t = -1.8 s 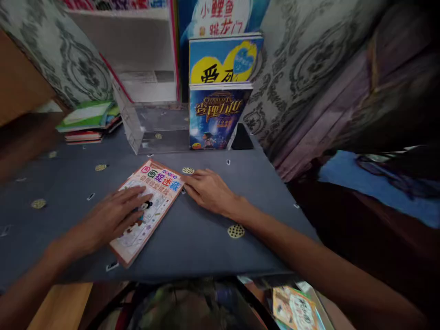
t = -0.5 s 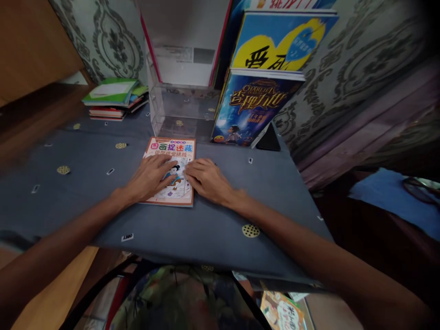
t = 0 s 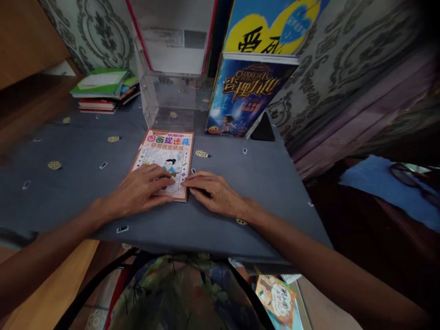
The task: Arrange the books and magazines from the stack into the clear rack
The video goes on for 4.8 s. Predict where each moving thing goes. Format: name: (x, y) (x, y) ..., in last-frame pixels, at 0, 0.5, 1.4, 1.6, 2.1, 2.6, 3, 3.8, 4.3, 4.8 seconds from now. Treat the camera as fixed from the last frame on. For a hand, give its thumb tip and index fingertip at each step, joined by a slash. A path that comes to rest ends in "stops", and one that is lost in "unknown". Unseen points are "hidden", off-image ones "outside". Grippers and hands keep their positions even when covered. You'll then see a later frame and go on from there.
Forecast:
brown-bordered picture puzzle book: (162, 164) (163, 161) (162, 162) (161, 163) (159, 163) (165, 163) (168, 162) (179, 139) (181, 140) (185, 137)
left hand: (172, 196)/(175, 183) (169, 195)/(176, 191) (168, 207)/(179, 196) (149, 198)/(159, 190) (130, 170)/(132, 158) (154, 156)/(149, 149) (151, 155)/(149, 145) (148, 143)/(156, 134) (156, 148)/(161, 140) (153, 147)/(162, 136)
right hand: (191, 189)/(177, 187) (192, 188)/(179, 185) (190, 207)/(179, 201) (191, 207)/(181, 202) (189, 205)/(182, 202) (193, 177)/(185, 169) (197, 159)/(196, 149) (211, 144)/(201, 130) (211, 155)/(200, 146) (208, 152)/(206, 136)

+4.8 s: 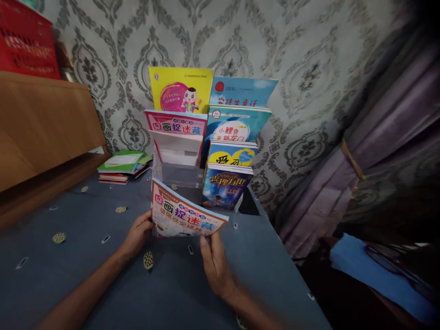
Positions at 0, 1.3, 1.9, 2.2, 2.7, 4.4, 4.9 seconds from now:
brown-bordered picture puzzle book: (183, 218) (174, 130) (177, 127) (177, 133) (176, 138) stops
left hand: (156, 226)/(164, 215) (153, 145)/(156, 138) (156, 139)/(161, 128) (155, 136)/(156, 136) (154, 139)/(154, 135) (157, 140)/(158, 134) (131, 176)/(131, 168)
right hand: (200, 235)/(199, 217) (195, 135)/(196, 139) (195, 130)/(197, 134) (197, 131)/(196, 127) (193, 145)/(200, 120) unknown

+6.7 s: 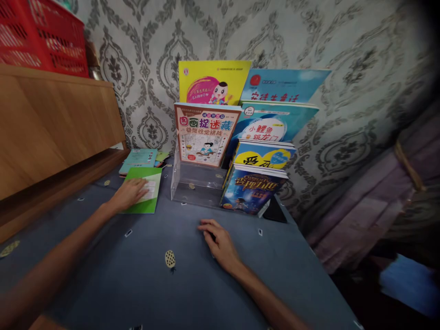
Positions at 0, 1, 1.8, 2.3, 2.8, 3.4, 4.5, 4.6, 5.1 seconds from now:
green picture puzzle book: (141, 189) (141, 228) (181, 252) (202, 255) (199, 251) (198, 253) (184, 250) stops
left hand: (148, 191)/(149, 186) (144, 223)/(144, 208) (178, 243)/(178, 223) (189, 226)/(196, 218) (191, 222)/(194, 213) (191, 223)/(194, 213) (184, 226)/(202, 220) (189, 228)/(206, 224) (196, 235)/(209, 233)
right hand: (205, 231)/(195, 231) (204, 233)/(194, 231) (200, 237)/(190, 231) (198, 236)/(190, 227) (204, 233)/(205, 217) (213, 232)/(212, 218) (221, 230)/(209, 221) (221, 230)/(209, 221) (221, 230)/(211, 218)

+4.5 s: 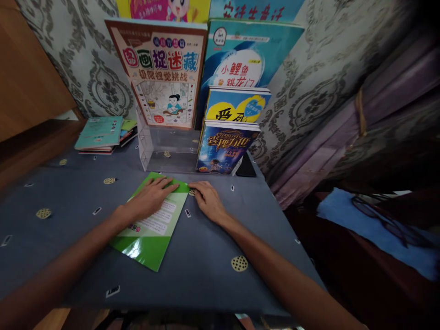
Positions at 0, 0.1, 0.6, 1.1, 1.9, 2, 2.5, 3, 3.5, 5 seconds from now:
left hand: (160, 194)/(178, 186) (164, 195)/(182, 189) (171, 200)/(185, 196) (188, 201)/(182, 192) (179, 189)/(176, 198) (180, 190)/(176, 198) (173, 218)/(177, 204) (162, 260)/(168, 240) (162, 256)/(166, 248) (141, 186)/(146, 179)
right hand: (196, 192)/(184, 186) (197, 191)/(185, 185) (196, 191)/(186, 182) (199, 191)/(190, 181) (203, 188)/(193, 177) (203, 188)/(193, 177) (187, 199)/(181, 192) (175, 198)/(176, 188) (176, 212)/(172, 198) (174, 268)/(167, 211)

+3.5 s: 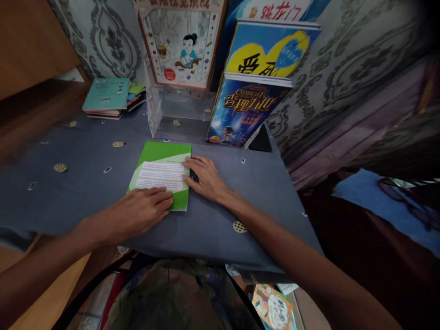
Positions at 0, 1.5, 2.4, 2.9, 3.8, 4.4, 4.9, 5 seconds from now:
green picture puzzle book: (162, 174) (160, 178) (159, 175) (160, 174) (165, 171) (184, 148) (183, 170) (182, 175)
left hand: (168, 210)/(173, 205) (149, 150)/(154, 145) (143, 143)/(143, 131) (154, 157)/(151, 141) (152, 152)/(149, 131) (164, 162)/(164, 135) (167, 164)/(173, 152) (166, 166)/(174, 153)
right hand: (183, 176)/(180, 164) (180, 223)/(174, 175) (178, 222)/(175, 176) (181, 219)/(175, 176) (187, 174)/(188, 175) (209, 154)/(205, 150) (212, 160)/(206, 155) (207, 163)/(201, 163)

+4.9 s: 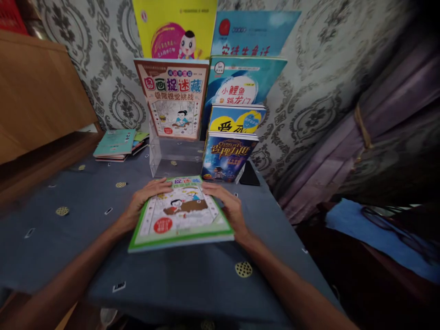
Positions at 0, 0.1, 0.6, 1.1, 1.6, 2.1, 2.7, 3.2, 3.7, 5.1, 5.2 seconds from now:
green picture puzzle book: (181, 210) (179, 214) (170, 219) (169, 219) (169, 219) (168, 219) (168, 219) (169, 219) (167, 225) stops
left hand: (166, 204)/(171, 192) (165, 205)/(172, 193) (151, 204)/(166, 194) (153, 197)/(164, 194) (167, 193)/(171, 194) (181, 185)/(186, 185) (179, 185)/(185, 183) (181, 184)/(185, 182) (197, 195)/(188, 196) (177, 273)/(187, 259) (178, 270)/(186, 261)
right hand: (205, 200)/(200, 195) (202, 202)/(196, 201) (198, 212)/(187, 215) (182, 205)/(177, 198) (194, 198)/(190, 189) (201, 195)/(195, 184) (202, 196)/(196, 182) (199, 190)/(200, 178) (202, 194)/(199, 183) (189, 204)/(184, 200) (186, 208)/(183, 202)

